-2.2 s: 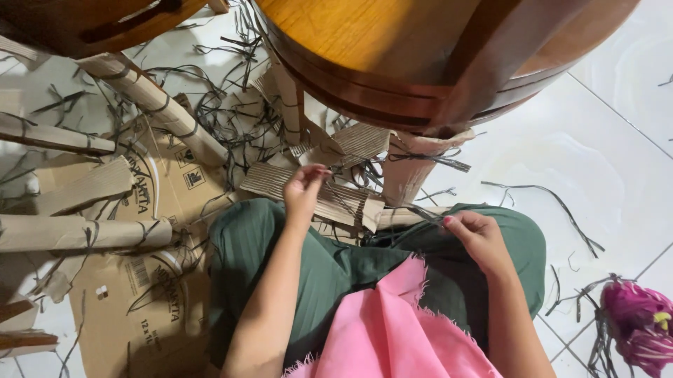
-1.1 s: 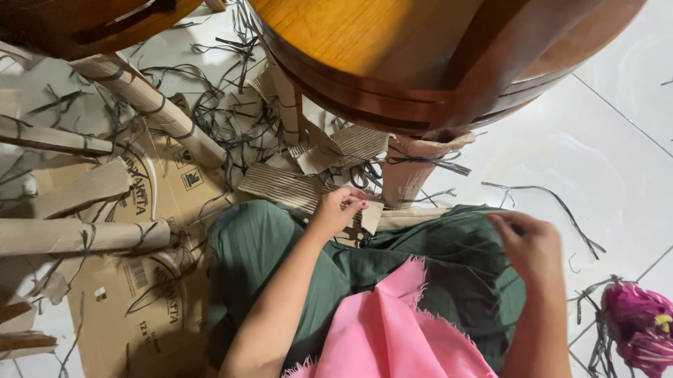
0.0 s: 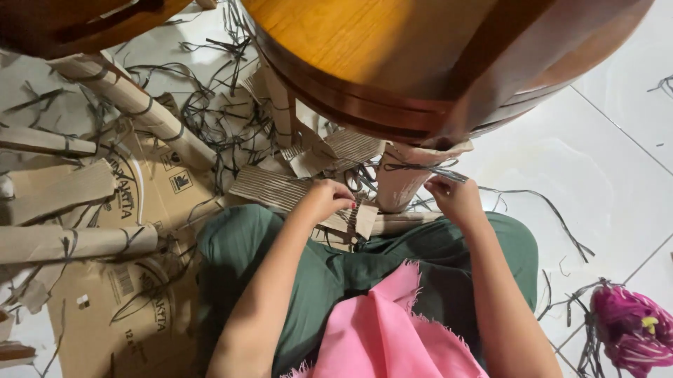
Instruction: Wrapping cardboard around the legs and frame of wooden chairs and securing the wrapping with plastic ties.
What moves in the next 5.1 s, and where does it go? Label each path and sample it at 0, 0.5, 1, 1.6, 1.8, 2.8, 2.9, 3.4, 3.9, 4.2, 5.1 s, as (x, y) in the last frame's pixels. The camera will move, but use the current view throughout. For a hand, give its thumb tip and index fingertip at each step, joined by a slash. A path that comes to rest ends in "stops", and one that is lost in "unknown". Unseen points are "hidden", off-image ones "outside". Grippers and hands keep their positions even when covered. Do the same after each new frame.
black plastic tie: (440, 172) (411, 203) (399, 204) (383, 193) (382, 195) (402, 204) (402, 204) (404, 210) (392, 208) (395, 205) (395, 199)
left hand: (354, 205)/(355, 201) (361, 205)/(360, 210) (399, 203)/(395, 202) (378, 187)/(379, 186) (371, 189)/(370, 191) (395, 196)/(392, 191) (402, 202)/(401, 200) (403, 197)/(404, 200) (387, 230)/(406, 202) (399, 202)/(402, 202) (393, 202)/(392, 201)
right hand: (429, 186)/(432, 184) (433, 194)/(430, 190) (395, 216)/(388, 219) (382, 210)/(382, 217) (379, 208)/(380, 213) (399, 212)/(396, 216) (399, 212)/(397, 216) (397, 232)/(397, 231) (374, 226)/(374, 225) (407, 206)/(405, 202) (404, 205)/(399, 206)

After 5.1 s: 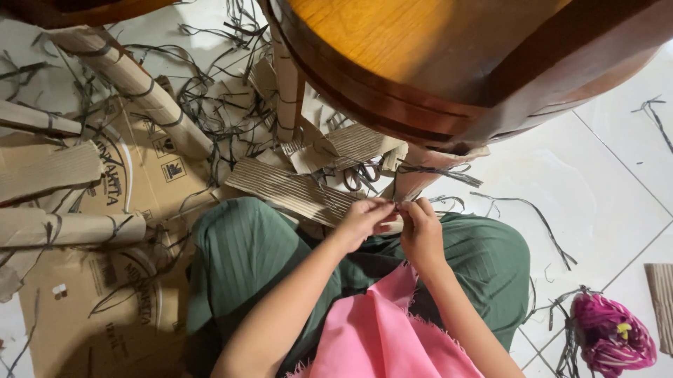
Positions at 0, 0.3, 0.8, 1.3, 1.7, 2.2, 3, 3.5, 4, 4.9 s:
black plastic tie: (396, 202) (396, 204) (393, 198) (396, 188) stops
left hand: (394, 205)/(392, 204) (381, 196)/(383, 197) (371, 184)/(370, 184) (379, 173)/(378, 163) (370, 177)/(382, 176) (394, 190)/(391, 189) (394, 190)/(397, 191) (394, 189)/(391, 189) (393, 200)/(390, 190) (393, 198)/(393, 168)
right hand: (406, 208)/(400, 209) (404, 209)/(404, 211) (395, 214)/(396, 217) (410, 214)/(409, 215) (409, 206)/(407, 206) (408, 210)/(408, 209) (395, 201)/(393, 198) (401, 200)/(401, 194) (400, 197)/(396, 197) (400, 198)/(396, 198)

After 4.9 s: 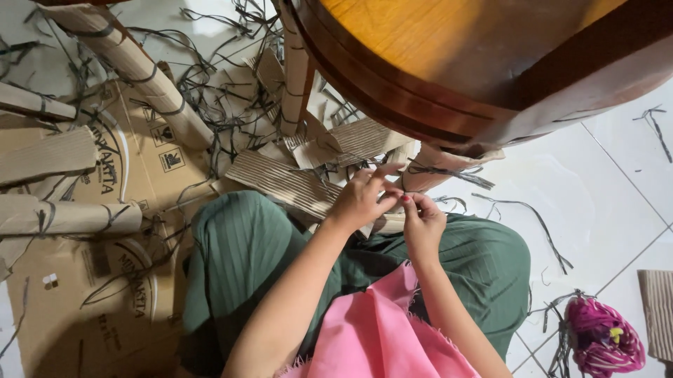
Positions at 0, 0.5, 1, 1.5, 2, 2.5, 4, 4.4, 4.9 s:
black plastic tie: hidden hidden hidden (357, 213) (355, 214) (386, 214) (397, 199) (396, 210) (401, 221)
left hand: (400, 196)/(402, 165) (405, 202)/(403, 176) (401, 194)/(393, 175) (332, 199)/(338, 186) (351, 208)/(352, 208) (365, 206)/(357, 210) (367, 203)/(376, 195) (370, 215)/(371, 220) (398, 225)/(393, 224)
right hand: (405, 195)/(401, 195) (404, 197)/(405, 198) (411, 201)/(411, 205) (372, 222)/(371, 219) (357, 222)/(357, 220) (411, 224)/(408, 224) (421, 191)/(422, 194) (414, 204)/(415, 206) (404, 226)/(405, 232)

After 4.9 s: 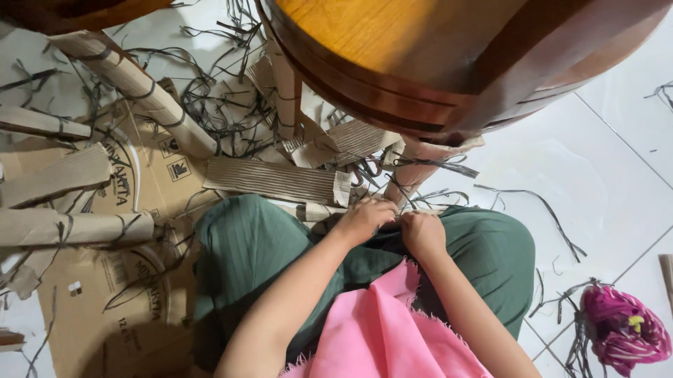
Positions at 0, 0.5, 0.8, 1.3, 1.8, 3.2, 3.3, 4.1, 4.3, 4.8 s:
black plastic tie: (400, 215) (401, 213) (401, 213) (402, 210) (391, 214) stops
left hand: (395, 219)/(391, 218) (386, 213)/(401, 216) (384, 217)/(395, 221) (387, 213)/(396, 213) (393, 220)/(390, 217) (377, 200)/(381, 199) (381, 192)/(380, 192) (382, 178)/(380, 180) (380, 202)/(387, 194) (384, 210)/(383, 203)
right hand: (404, 221)/(406, 226) (394, 227)/(397, 227) (398, 220)/(406, 203) (404, 210)/(406, 204) (396, 211)/(398, 210) (399, 226)/(394, 225) (402, 227)/(395, 228) (402, 234)/(396, 233) (391, 233)/(387, 231) (393, 214)/(395, 215)

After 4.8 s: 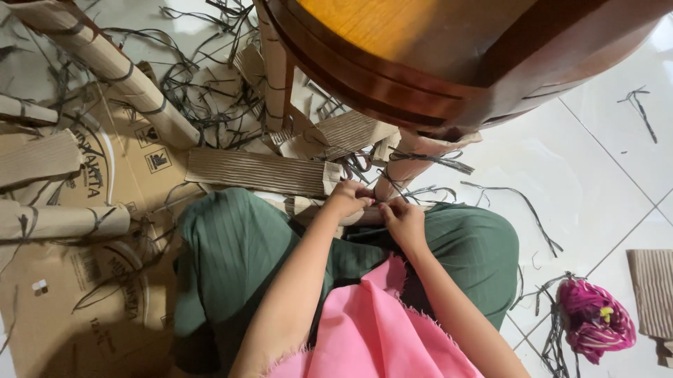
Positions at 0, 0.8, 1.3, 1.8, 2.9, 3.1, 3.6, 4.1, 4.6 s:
right hand: (382, 206)/(384, 208) (383, 210)/(381, 207) (363, 205)/(364, 205) (370, 205)/(371, 207) (377, 202)/(375, 202) stops

